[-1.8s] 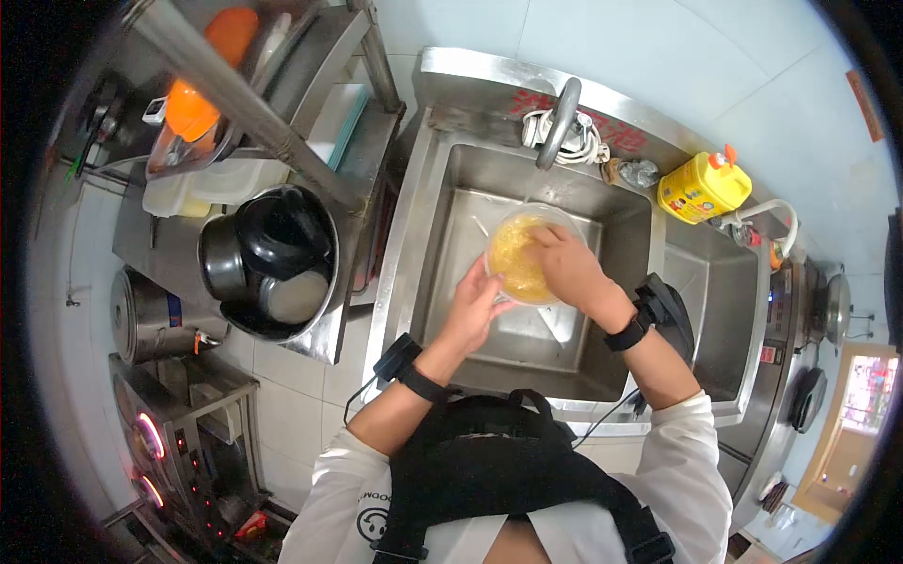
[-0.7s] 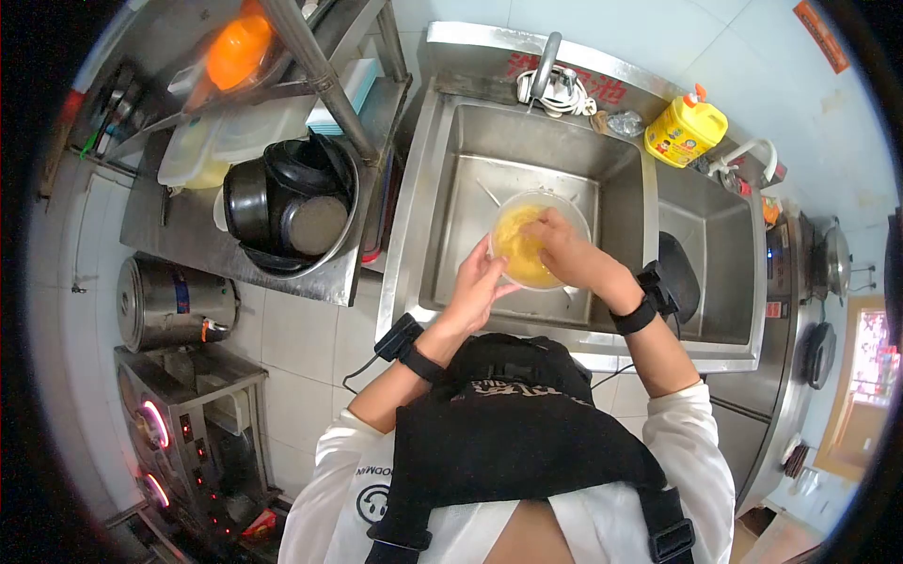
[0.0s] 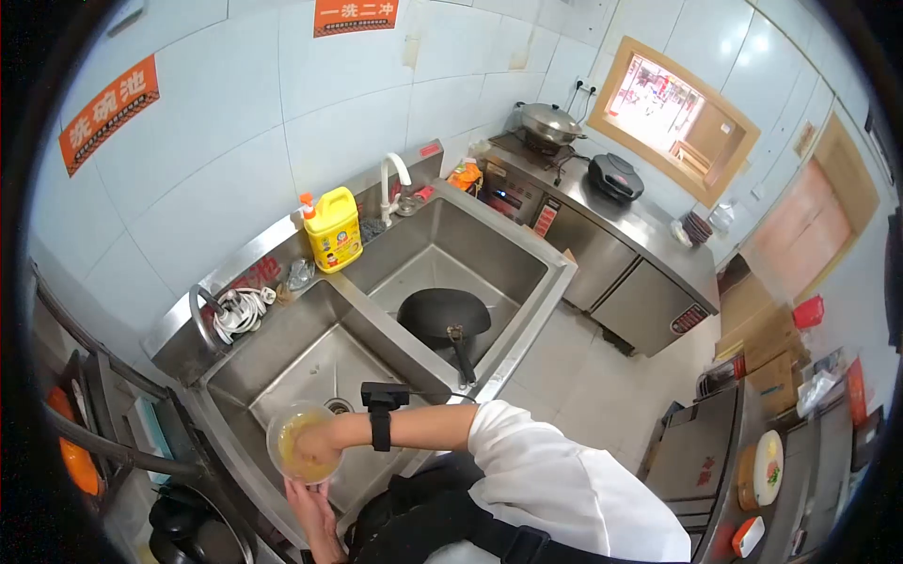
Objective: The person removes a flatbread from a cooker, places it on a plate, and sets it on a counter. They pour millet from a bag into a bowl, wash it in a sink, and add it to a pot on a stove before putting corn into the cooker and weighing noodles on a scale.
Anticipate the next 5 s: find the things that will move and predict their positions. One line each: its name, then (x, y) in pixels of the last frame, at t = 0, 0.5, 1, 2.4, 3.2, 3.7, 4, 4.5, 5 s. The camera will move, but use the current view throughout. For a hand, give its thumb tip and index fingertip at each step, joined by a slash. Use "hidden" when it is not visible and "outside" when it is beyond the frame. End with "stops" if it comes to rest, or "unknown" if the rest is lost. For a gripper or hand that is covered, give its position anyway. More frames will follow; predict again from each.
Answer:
clear plastic millet bowl: (303, 441) (304, 445) (283, 441) (257, 423) (248, 421) (236, 419) (226, 411) (235, 389) (235, 379)
left hand: (293, 475)/(290, 460) (298, 473)/(292, 456) (278, 472)/(265, 456) (259, 457)/(225, 442) (254, 453)/(216, 437) (243, 451)/(206, 433) (234, 442)/(199, 425) (231, 413)/(228, 407) (237, 403)/(223, 398)
right hand: (316, 465)/(308, 462) (311, 456)/(307, 453) (339, 401)/(325, 389) (327, 426)/(313, 423) (341, 428)/(325, 423) (314, 401)/(303, 395) (279, 368)/(270, 360) (228, 318)/(232, 320) (244, 363)/(230, 364)

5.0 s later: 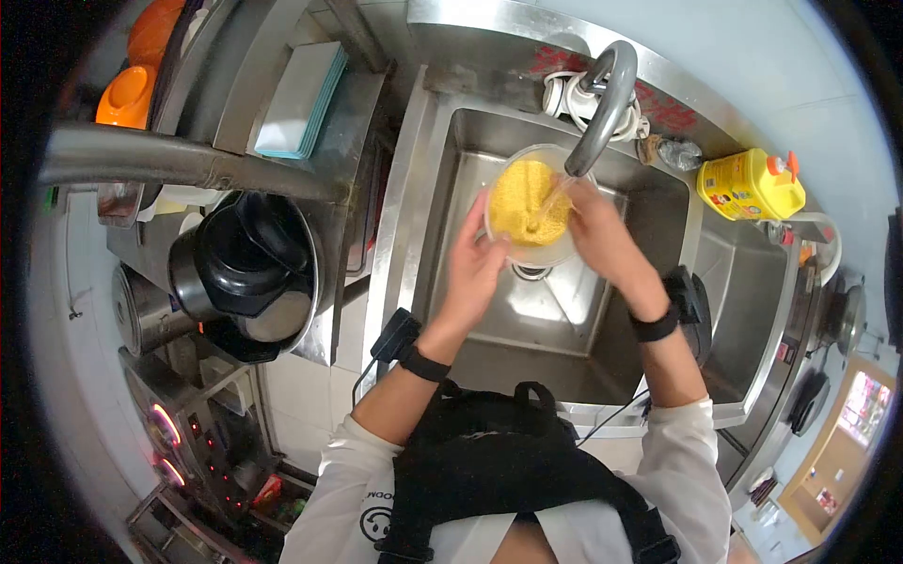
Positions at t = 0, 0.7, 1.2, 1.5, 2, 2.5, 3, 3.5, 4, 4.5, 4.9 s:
clear plastic millet bowl: (538, 204) (536, 219) (544, 211) (550, 205) (546, 235) (521, 273) (544, 371) (542, 399) (553, 399) (555, 404) (562, 412)
left hand: (507, 237)/(488, 194) (503, 243)/(489, 210) (511, 234)/(501, 203) (516, 225)/(509, 196) (514, 261)/(521, 235) (469, 314)/(473, 286) (494, 405)/(480, 351) (497, 428)/(471, 377) (502, 429)/(473, 378) (503, 433)/(473, 382) (509, 438)/(481, 390)
right hand: (576, 210)/(554, 183) (557, 242)/(526, 223) (605, 128)/(606, 112) (613, 113)/(611, 88) (538, 231)/(531, 204) (624, 305)/(634, 274) (589, 372)/(582, 357) (580, 387)/(571, 367) (579, 382)/(569, 370) (576, 379)/(568, 364) (577, 377)/(569, 362)

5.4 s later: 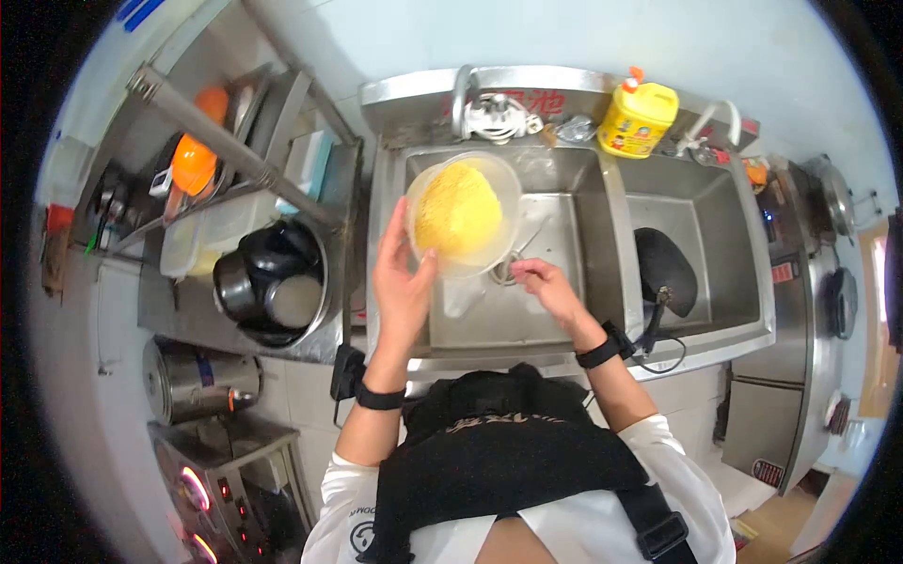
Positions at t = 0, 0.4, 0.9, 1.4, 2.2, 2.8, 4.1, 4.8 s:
clear plastic millet bowl: (463, 213) (469, 208) (447, 212) (427, 205) (462, 167) (472, 177) (457, 173) (466, 169)
empty clear plastic bowl: hidden hidden hidden hidden hidden (192, 267) (221, 291) (239, 291)
left hand: (434, 252)/(403, 202) (434, 233)/(414, 198) (416, 241)/(427, 220) (398, 228)/(401, 212) (444, 186)/(441, 179) (364, 227)/(349, 211) (219, 313)/(215, 314) (238, 340)/(239, 297)
right hand: (521, 275)/(513, 269) (538, 257)/(528, 239) (526, 184)/(527, 168) (498, 159)/(500, 153) (477, 111)/(476, 115) (497, 172)/(490, 174) (476, 176)/(470, 178) (492, 171)/(481, 174)

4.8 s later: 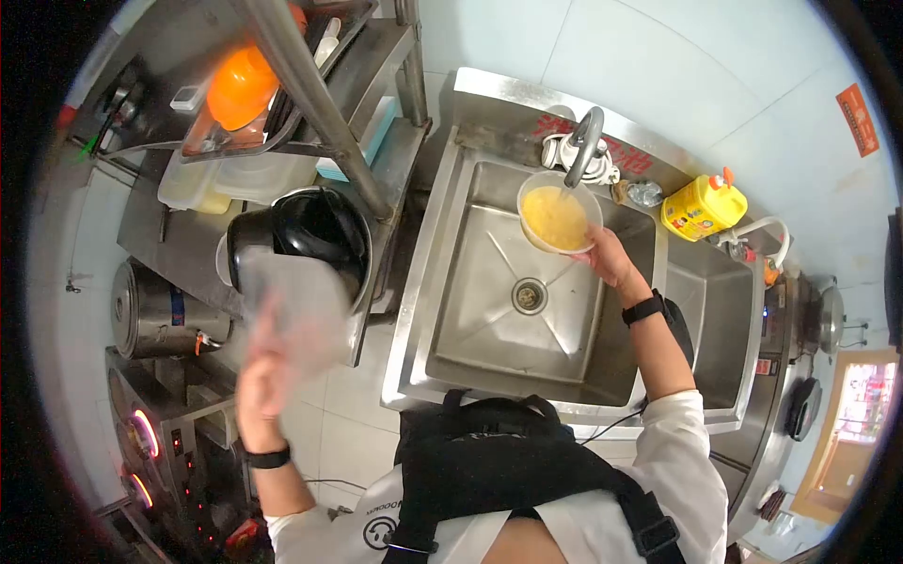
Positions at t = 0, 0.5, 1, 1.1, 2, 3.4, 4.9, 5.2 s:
clear plastic millet bowl: (559, 213) (556, 220) (540, 233) (540, 237) (323, 479) (166, 563) (155, 542) (152, 534)
empty clear plastic bowl: (298, 310) (532, 255) (540, 237) (540, 241) hidden hidden hidden hidden
glass pot lid: hidden hidden hidden hidden (127, 485) (127, 485) (128, 446) (123, 490)
left hand: (277, 362)/(277, 297) (502, 231)/(496, 234) (499, 222)/(510, 224) (498, 227)/(510, 231) (292, 500)/(312, 469) outside (161, 554)/(162, 548) (159, 546)/(160, 543)
right hand: (587, 228)/(570, 223) (589, 227)/(576, 229) (581, 158)/(588, 136) (589, 161)/(591, 146) (347, 482)/(334, 459) (136, 544)/(134, 537) (122, 440)/(121, 436) (131, 498)/(133, 496)

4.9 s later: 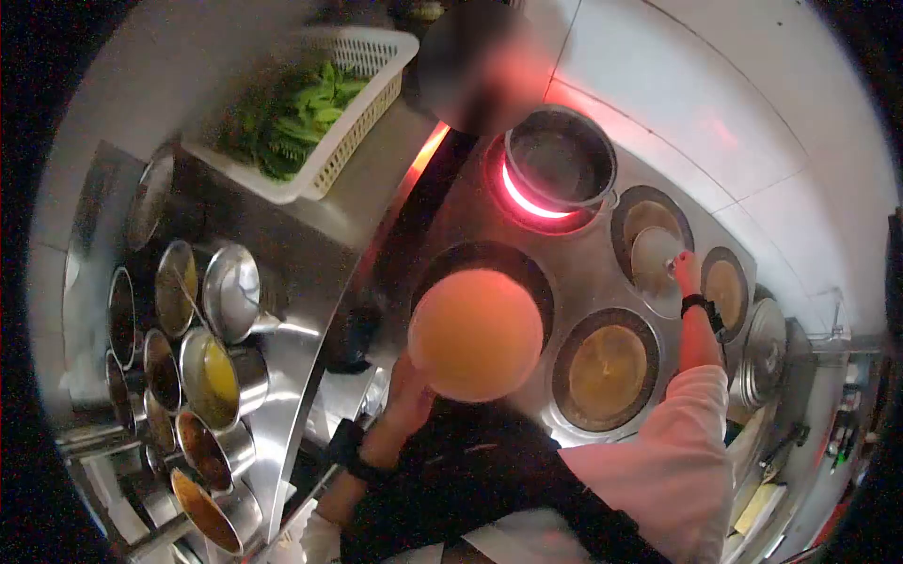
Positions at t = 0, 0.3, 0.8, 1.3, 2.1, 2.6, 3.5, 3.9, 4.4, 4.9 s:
clear plastic millet bowl: (476, 334) (498, 315) (557, 235) (584, 145) (571, 131) (550, 148) (576, 137) (584, 116) (551, 148) (572, 137)
left hand: (430, 364)/(433, 332) (457, 347)/(449, 315) (478, 292)/(475, 266) (416, 393)/(423, 380) (417, 394)/(423, 383) (417, 397)/(422, 385) (424, 395)/(428, 383) stops
right hand: (675, 256)/(679, 256) (608, 260)/(600, 253) (601, 243)/(592, 236) (608, 150)/(611, 156) (594, 144)/(598, 136) (575, 149)/(581, 147) (602, 145)/(608, 146) (608, 138)/(614, 126) (576, 155)/(583, 158) (600, 145)/(604, 147)

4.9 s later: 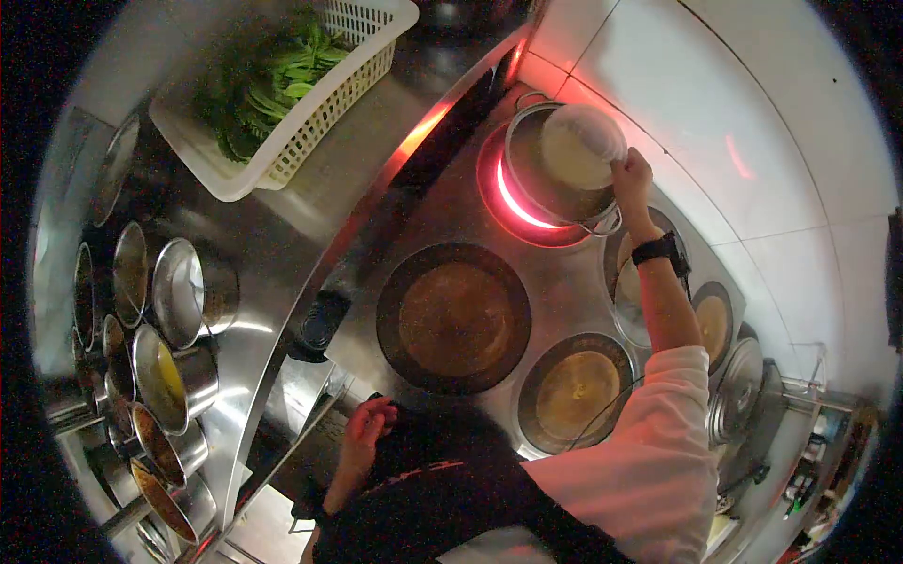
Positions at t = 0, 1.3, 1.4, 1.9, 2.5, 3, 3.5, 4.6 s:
clear plastic millet bowl: (583, 145) (579, 138) (589, 132) (615, 102) (646, 136) (678, 559) outside outside
left hand: (381, 415)/(388, 401) (380, 418)/(387, 403) (381, 416)/(388, 402) (382, 417)/(390, 403) (385, 438)/(391, 422) (463, 506)/(475, 496) outside/(553, 561) outside
right hand: (612, 160)/(616, 163) (605, 158)/(604, 165) (614, 152)/(618, 158) (642, 142)/(654, 146) (671, 168)/(670, 170) outside outside outside

